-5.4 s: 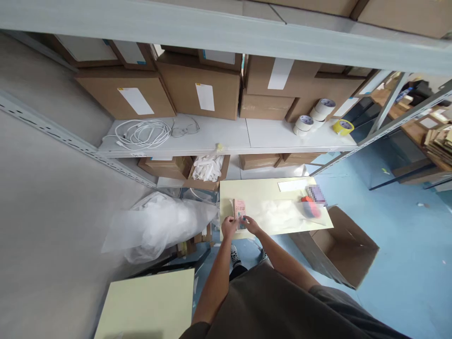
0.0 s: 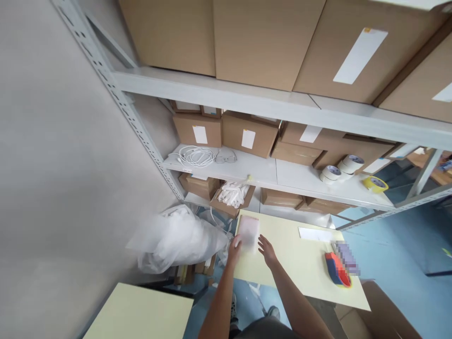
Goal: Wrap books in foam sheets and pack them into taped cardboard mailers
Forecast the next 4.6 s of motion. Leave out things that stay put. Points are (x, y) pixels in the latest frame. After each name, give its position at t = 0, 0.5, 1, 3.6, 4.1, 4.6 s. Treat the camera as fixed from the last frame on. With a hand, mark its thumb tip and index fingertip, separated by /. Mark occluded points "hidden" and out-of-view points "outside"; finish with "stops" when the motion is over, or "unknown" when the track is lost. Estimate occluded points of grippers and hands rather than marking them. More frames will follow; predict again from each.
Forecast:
right hand: (261, 237)/(258, 233) (251, 239)/(245, 232) (227, 315)/(217, 298) unknown

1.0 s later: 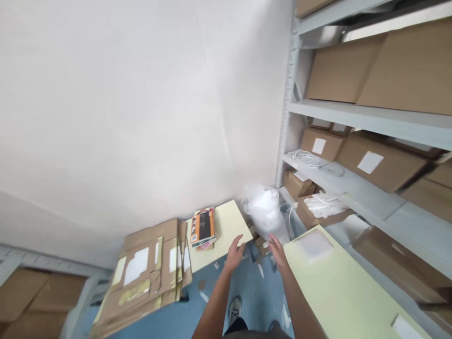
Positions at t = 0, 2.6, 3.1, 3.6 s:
small cardboard mailer box with white labels: (138, 273) (104, 290) (114, 259) (215, 241)
left hand: (240, 243)/(239, 236) (119, 298)/(118, 298) (128, 262)/(133, 255) (209, 235)/(210, 233)

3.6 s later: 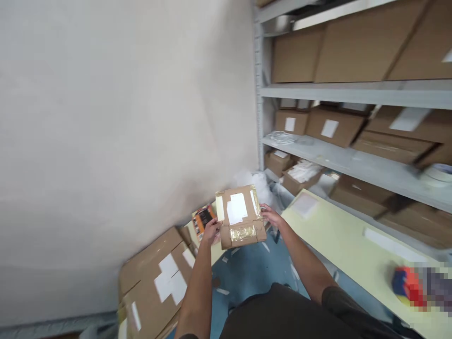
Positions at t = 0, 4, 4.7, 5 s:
small cardboard mailer box with white labels: (239, 216) (373, 212) (374, 215) (361, 217)
left hand: (223, 222)/(222, 221) (341, 209)/(338, 204) (339, 209)/(338, 205) (333, 213)/(333, 208)
right hand: (260, 214)/(258, 208) (367, 232)/(365, 232) (376, 232)/(373, 239) (363, 234)/(368, 239)

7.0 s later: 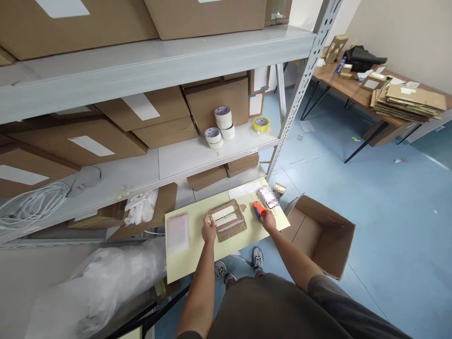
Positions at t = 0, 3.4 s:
small cardboard mailer box with white labels: (227, 220) (215, 237)
orange and blue tape dispenser: (259, 211) (220, 223)
left hand: (213, 221)/(210, 216) (203, 214)/(208, 216)
right hand: (262, 217)/(264, 211) (219, 229)/(222, 226)

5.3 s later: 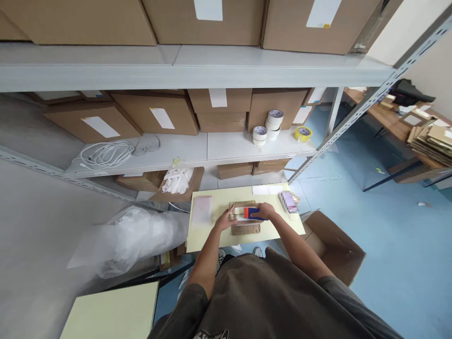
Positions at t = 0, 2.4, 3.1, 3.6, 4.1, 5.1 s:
small cardboard mailer box with white labels: (245, 218) (246, 215) (237, 210) (239, 207) (243, 208) (243, 208)
orange and blue tape dispenser: (251, 213) (285, 219) stops
left hand: (238, 222)/(234, 206) (237, 209)/(225, 206) (226, 216)/(218, 208) (229, 211)/(222, 201) (229, 218)/(226, 203) (240, 224)/(238, 212)

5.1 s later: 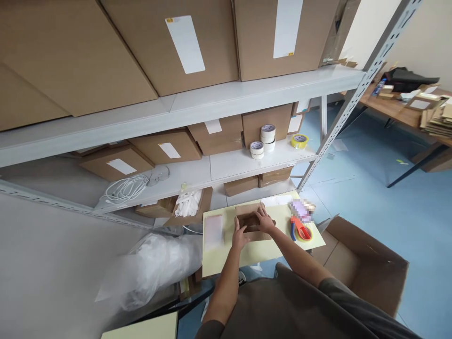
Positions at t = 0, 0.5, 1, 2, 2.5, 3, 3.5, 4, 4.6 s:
pink book: (213, 231) (213, 231) (213, 231) (210, 235) (218, 228) (257, 214) (255, 220) stops
white foam sheet: (213, 232) (213, 232) (213, 232) (210, 236) (218, 230) (258, 215) (256, 220) (251, 224) (254, 223)
left hand: (252, 240)/(249, 228) (252, 239)/(249, 230) (252, 242)/(245, 225) (207, 244)/(208, 240) (216, 232)/(215, 224) (255, 220)/(252, 220) (249, 236)/(247, 229) (245, 240)/(237, 225) unknown

